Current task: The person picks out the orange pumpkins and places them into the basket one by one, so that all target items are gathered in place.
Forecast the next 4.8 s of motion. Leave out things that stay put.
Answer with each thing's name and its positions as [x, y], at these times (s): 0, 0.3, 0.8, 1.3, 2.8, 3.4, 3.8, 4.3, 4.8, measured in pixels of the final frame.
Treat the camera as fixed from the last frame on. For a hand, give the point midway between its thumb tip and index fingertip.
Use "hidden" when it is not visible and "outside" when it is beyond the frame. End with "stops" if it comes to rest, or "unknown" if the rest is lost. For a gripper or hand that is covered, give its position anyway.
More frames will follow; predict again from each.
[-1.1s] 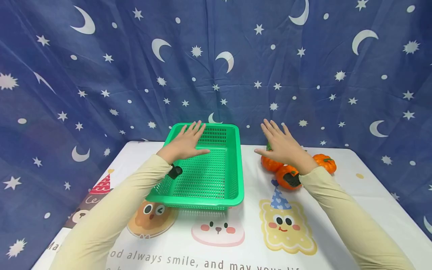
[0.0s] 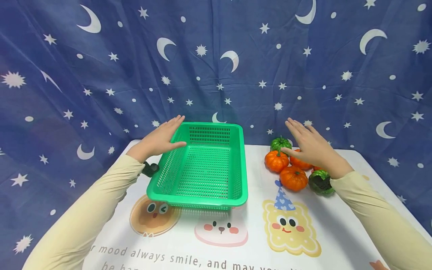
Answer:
left hand: [185, 130] [174, 130] [163, 134] [160, 142] [166, 153] stops
right hand: [283, 137] [290, 136] [302, 137] [316, 142] [330, 173] [330, 175] [335, 172] [335, 168] [336, 164]

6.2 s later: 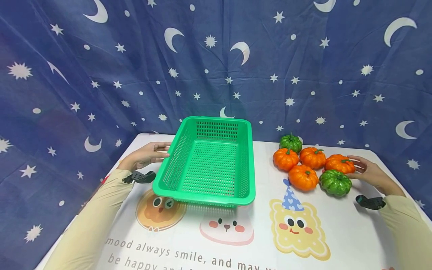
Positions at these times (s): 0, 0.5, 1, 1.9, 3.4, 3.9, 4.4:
orange toy pumpkin: [340, 165] [340, 165] [340, 165] [340, 165] [353, 160] [347, 150] [330, 142]
right hand: [344, 165] [346, 166] [345, 166] [343, 166] [358, 160] [353, 151] [337, 142]

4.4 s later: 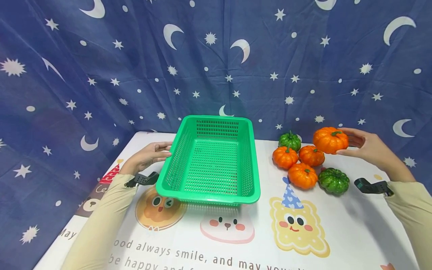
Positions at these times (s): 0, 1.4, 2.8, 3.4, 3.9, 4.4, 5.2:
orange toy pumpkin: [330, 140] [256, 126] [204, 135] [193, 147] [192, 156] [192, 165] [192, 170]
right hand: [337, 141] [261, 124] [208, 133] [197, 145] [195, 154] [196, 162] [196, 166]

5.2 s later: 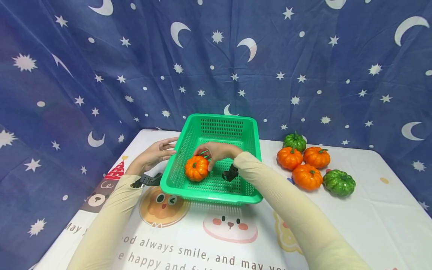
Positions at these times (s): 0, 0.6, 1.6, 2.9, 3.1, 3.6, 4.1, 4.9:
right hand: [201, 164] [201, 165] [204, 158] [221, 139] [228, 138] [249, 136] [275, 144] [302, 158]

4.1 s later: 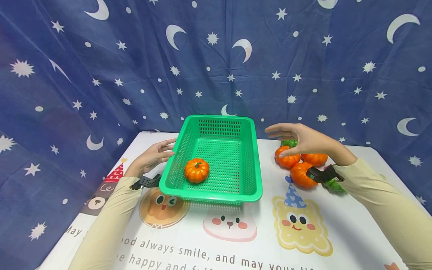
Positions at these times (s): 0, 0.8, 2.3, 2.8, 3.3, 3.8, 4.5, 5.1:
right hand: [271, 143] [298, 156] [306, 171] [305, 172] [304, 173] [303, 176] [302, 178] [299, 178]

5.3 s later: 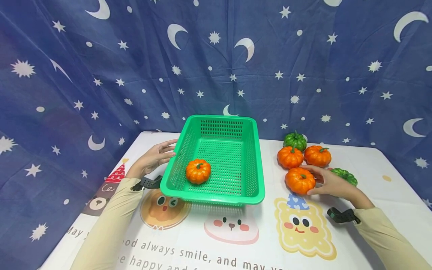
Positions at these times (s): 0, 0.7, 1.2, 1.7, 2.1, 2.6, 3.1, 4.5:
orange toy pumpkin: [300, 181] [300, 181] [301, 179] [307, 173] [308, 161] [295, 147] [271, 134] [223, 123]
right hand: [303, 180] [304, 179] [305, 178] [311, 171] [312, 159] [300, 146] [276, 133] [225, 121]

